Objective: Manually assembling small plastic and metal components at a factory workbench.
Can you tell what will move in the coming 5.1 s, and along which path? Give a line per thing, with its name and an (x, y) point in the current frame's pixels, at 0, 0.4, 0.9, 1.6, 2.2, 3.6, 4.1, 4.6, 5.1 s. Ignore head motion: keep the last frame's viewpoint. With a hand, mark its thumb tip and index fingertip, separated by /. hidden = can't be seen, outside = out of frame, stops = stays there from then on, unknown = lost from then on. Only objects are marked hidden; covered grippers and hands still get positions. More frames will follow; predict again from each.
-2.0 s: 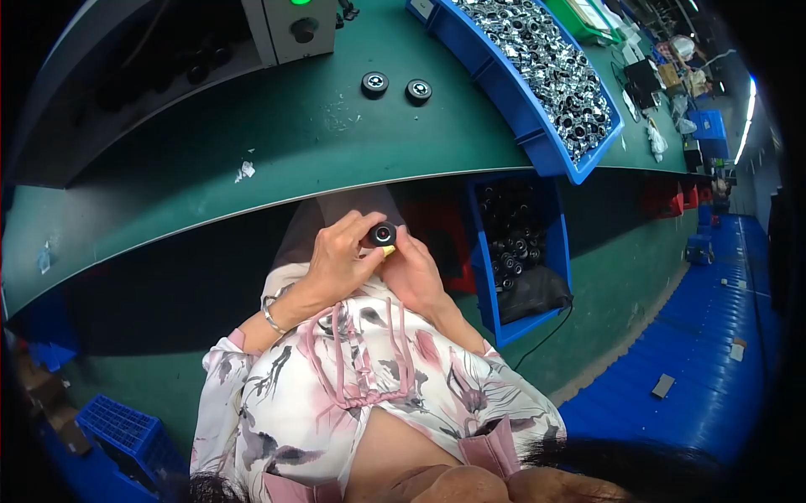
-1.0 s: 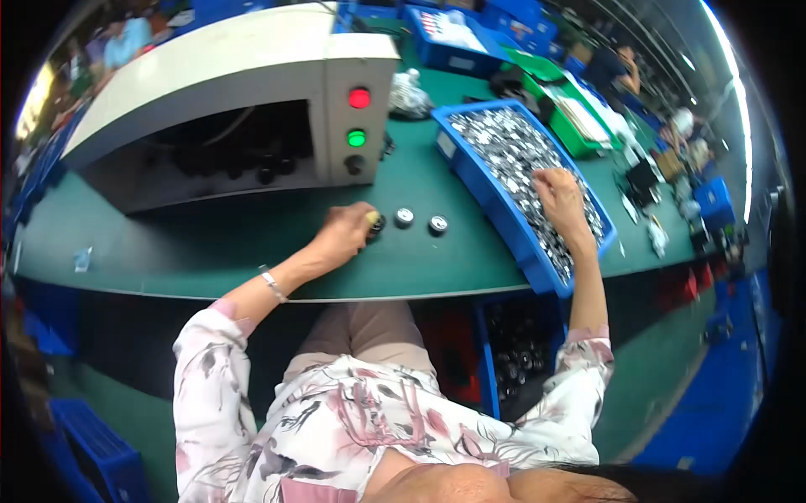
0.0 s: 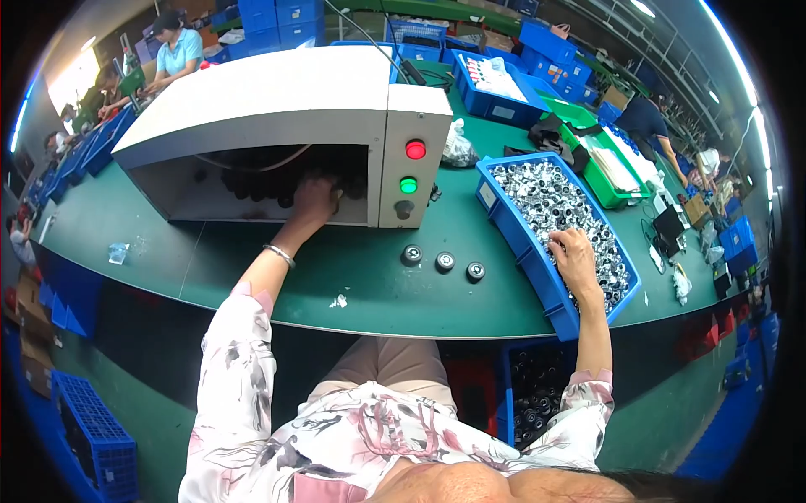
black round cap with metal centre: hidden hidden (371, 266) (389, 316) (389, 309) (384, 318) (390, 312) (389, 328) (395, 332)
left hand: (334, 194)/(334, 181) (330, 215)/(337, 195) (362, 254)/(379, 253) (393, 322)/(393, 314) (388, 317)/(391, 308) (379, 324)/(382, 310) (384, 319)/(385, 308) (384, 321)/(393, 328) (394, 333)/(399, 335)
right hand: (553, 245)/(554, 238) (554, 241)/(554, 235) (448, 295)/(443, 271) (399, 324)/(403, 315) (397, 315)/(399, 304) (391, 328)/(393, 313) (394, 318)/(400, 306) (394, 335)/(396, 320) (399, 340)/(400, 321)

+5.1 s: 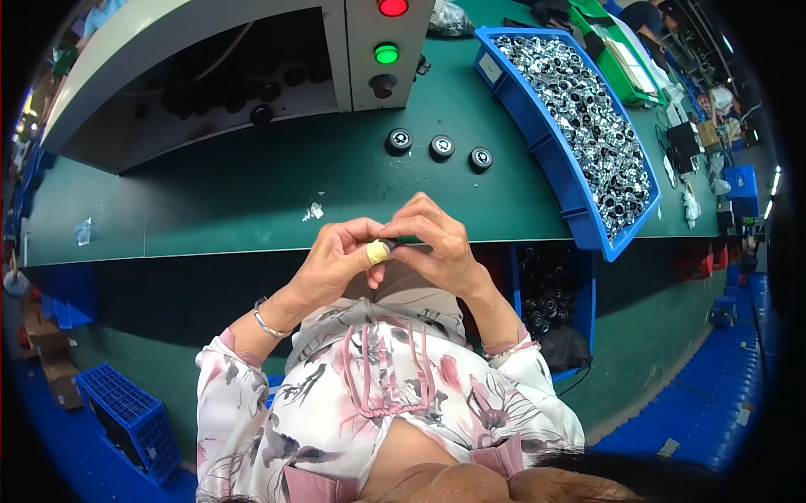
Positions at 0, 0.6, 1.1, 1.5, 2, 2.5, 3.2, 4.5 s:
black round cap with metal centre: (387, 245) (393, 268) (395, 264) (406, 236) (414, 246) (423, 247) (439, 246) (519, 186)
black round cap with metal centre: (261, 114) (261, 114) (261, 114) (261, 114) (261, 114) (261, 114) (261, 114) (315, 159)
left hand: (386, 248)/(393, 247) (397, 284)/(407, 251) (400, 283)/(410, 261) (395, 240)/(417, 219) (400, 243)/(428, 240) (412, 244)/(435, 243) (440, 269)/(446, 225) (313, 164)/(316, 143)
right hand: (393, 253)/(391, 231) (407, 273)/(406, 255) (413, 265)/(407, 251) (397, 255)/(416, 218) (401, 266)/(417, 227) (408, 269)/(421, 228) (473, 249)/(430, 228) (472, 216)/(485, 183)

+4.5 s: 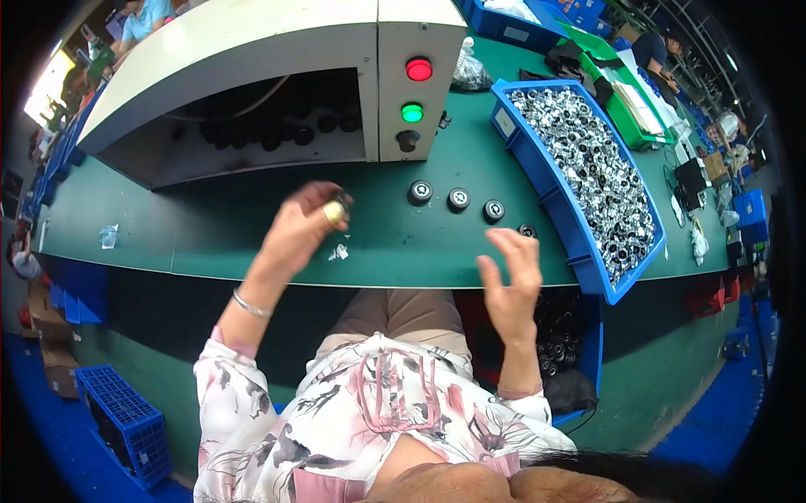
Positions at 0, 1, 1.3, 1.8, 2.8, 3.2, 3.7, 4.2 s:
black round cap with metal centre: (339, 204) (419, 289) (423, 289) (421, 286) (415, 296) (416, 295) (414, 284) (412, 282)
left hand: (337, 209)/(341, 188) (404, 284)/(425, 278) (404, 284)/(427, 280) (414, 291)/(417, 278) (401, 299)/(415, 278) (402, 293)/(413, 271) (415, 291)/(417, 274) (408, 286)/(413, 268)
right hand: (481, 261)/(494, 231) (408, 304)/(418, 270) (411, 302)/(422, 272) (418, 290)/(426, 272) (429, 292)/(419, 285) (422, 301)/(430, 276) (423, 287)/(428, 276) (420, 281)/(424, 270)

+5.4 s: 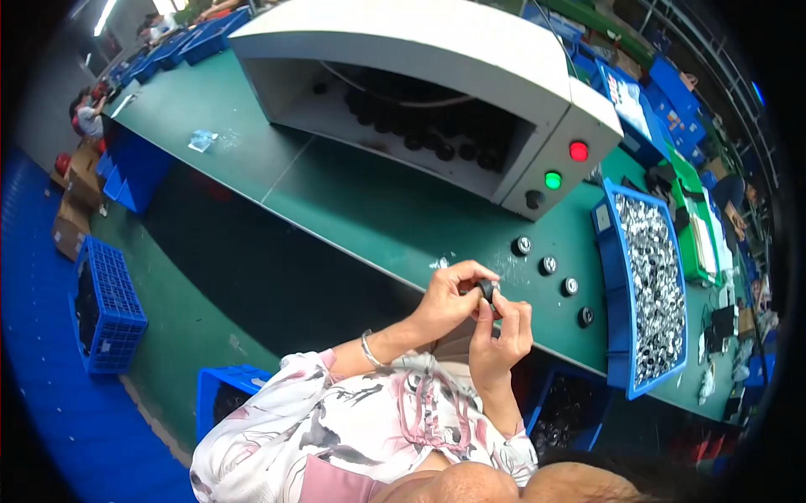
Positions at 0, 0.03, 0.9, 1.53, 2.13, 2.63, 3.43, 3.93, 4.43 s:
black round cap with metal centre: (485, 290) (485, 290) (488, 303) (487, 305) (489, 310) (491, 287) (496, 295) (486, 298) (481, 299)
left hand: (484, 287)/(498, 277) (484, 286)/(497, 277) (485, 299)/(481, 288) (484, 301)/(489, 287) (486, 310)/(490, 299) (483, 292)/(487, 282) (494, 305)/(497, 298) (490, 306)/(493, 300) (484, 313)/(486, 300)
right hand: (488, 299)/(495, 293) (488, 298)/(494, 292) (500, 302)/(498, 290) (500, 308)/(500, 296) (504, 309)/(500, 301) (496, 302)/(510, 298) (497, 312)/(503, 300) (492, 315)/(498, 301) (484, 313)/(494, 295)

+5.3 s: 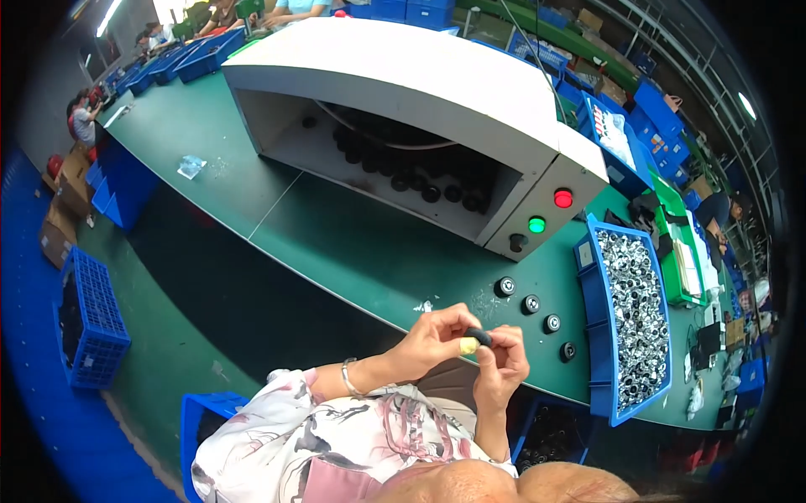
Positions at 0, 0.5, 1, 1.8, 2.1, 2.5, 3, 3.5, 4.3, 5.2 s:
black round cap with metal centre: (477, 338) (484, 307) (477, 323) (468, 360) (466, 358) (462, 344) (478, 340) (479, 337) (470, 337) (450, 333)
left hand: (480, 346)/(482, 338) (486, 310)/(486, 304) (477, 330)/(478, 323) (473, 370)/(471, 358) (469, 370)/(465, 358) (464, 349)/(464, 340) (473, 347)/(479, 337) (475, 341)/(480, 334) (469, 342)/(478, 332) (452, 337)/(461, 329)
right hand: (478, 346)/(490, 339) (480, 319)/(493, 309) (477, 336)/(492, 318) (470, 372)/(477, 361) (469, 367)/(473, 357) (462, 360)/(472, 343) (481, 350)/(487, 336) (484, 343)/(490, 333) (476, 346)/(482, 329) (455, 345)/(459, 325)

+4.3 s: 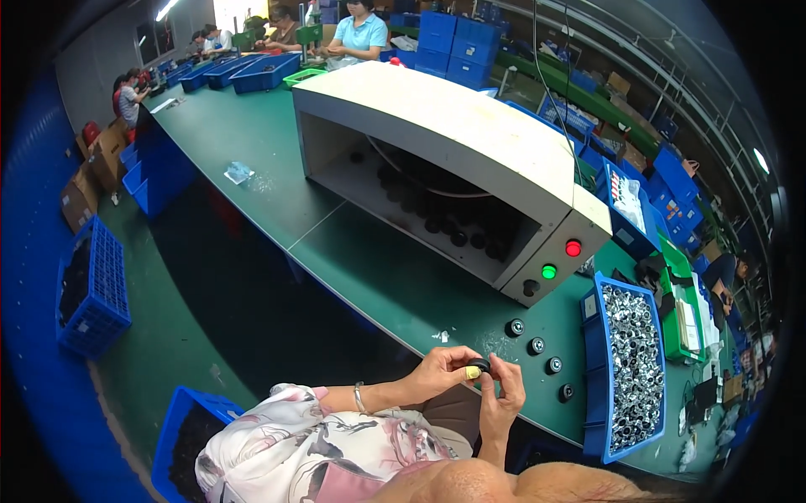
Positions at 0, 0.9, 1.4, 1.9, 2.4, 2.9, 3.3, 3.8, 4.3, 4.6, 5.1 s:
black round cap with metal centre: (479, 366) (461, 360) (462, 356) (472, 368) (476, 363) (460, 334) (381, 283) (459, 365) (454, 367) (463, 371) (457, 367)
left hand: (477, 371)/(486, 363) (463, 363)/(472, 357) (465, 360)/(474, 355) (466, 372)/(474, 366) (470, 364)/(476, 361) (454, 335)/(461, 327) (390, 293)/(389, 276) (455, 369)/(458, 363) (453, 371)/(456, 367) (461, 376)/(464, 365) (457, 371)/(460, 366)
right hand: (483, 375)/(491, 359) (464, 372)/(470, 353) (466, 368)/(474, 350) (479, 369)/(481, 371) (484, 367)/(479, 363) (469, 339)/(462, 336) (445, 337)/(444, 321) (466, 375)/(471, 359) (461, 380)/(470, 365) (474, 374)/(470, 369) (462, 383)/(474, 364)

